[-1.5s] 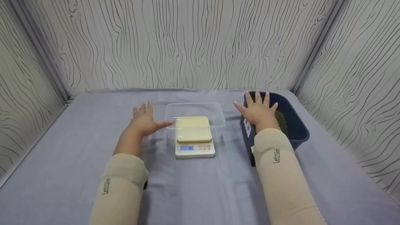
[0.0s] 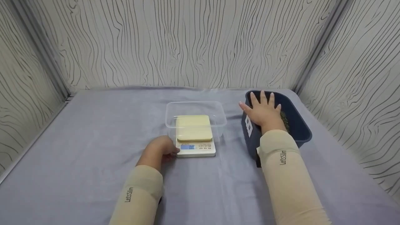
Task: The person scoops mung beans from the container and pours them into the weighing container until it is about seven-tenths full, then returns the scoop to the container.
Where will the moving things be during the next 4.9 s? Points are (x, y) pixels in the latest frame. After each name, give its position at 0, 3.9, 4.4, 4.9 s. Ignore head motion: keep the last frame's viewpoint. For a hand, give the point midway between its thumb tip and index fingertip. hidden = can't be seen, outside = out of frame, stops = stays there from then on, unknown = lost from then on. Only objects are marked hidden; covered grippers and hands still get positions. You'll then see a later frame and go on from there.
right hand: (251, 103) (286, 134) unknown

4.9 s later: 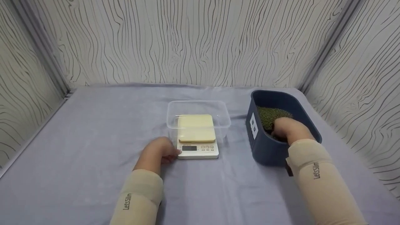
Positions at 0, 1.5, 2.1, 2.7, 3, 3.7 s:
black plastic scoop: hidden (274, 116) (274, 114) (273, 103) (262, 99) (220, 104)
right hand: (278, 141) (289, 131) (292, 129) (291, 120) (280, 116) (239, 120)

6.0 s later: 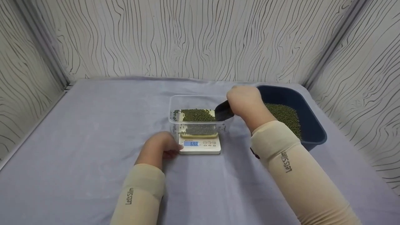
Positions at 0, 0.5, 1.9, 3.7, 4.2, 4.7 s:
black plastic scoop: (224, 111) (224, 109) (293, 108) hidden hidden hidden
right hand: (241, 111) (243, 113) (316, 118) unknown

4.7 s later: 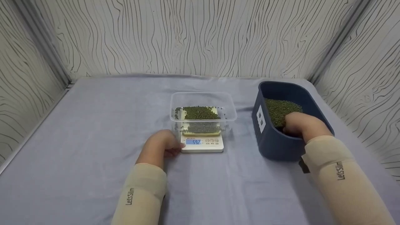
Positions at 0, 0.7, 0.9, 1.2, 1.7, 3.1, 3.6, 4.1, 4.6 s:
black plastic scoop: hidden (281, 121) (281, 121) (282, 118) (283, 114) (289, 106) (290, 104) (289, 101) (281, 96)
right hand: (290, 137) (290, 134) (291, 134) (290, 131) (296, 128) (307, 122) (309, 120) (308, 117) (301, 112)

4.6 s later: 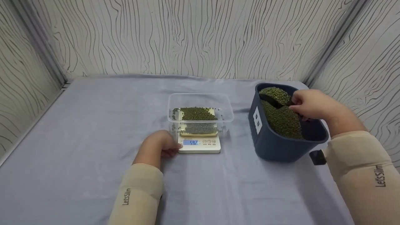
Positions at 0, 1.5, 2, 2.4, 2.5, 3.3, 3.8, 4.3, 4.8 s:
black plastic scoop: (277, 98) (210, 101) (201, 108) (199, 110) (199, 111) (206, 112) (212, 108) (219, 107) (222, 109)
right hand: (297, 113) (229, 115) (220, 118) (218, 120) (218, 120) (224, 119) (230, 111) (237, 107) (244, 111)

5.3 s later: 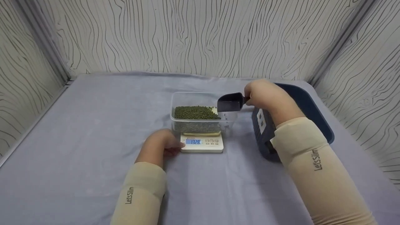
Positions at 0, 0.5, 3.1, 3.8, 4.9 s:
black plastic scoop: (232, 103) (256, 98) (281, 123) (279, 116) (279, 109)
right hand: (253, 109) (277, 107) (292, 132) (288, 129) (291, 125)

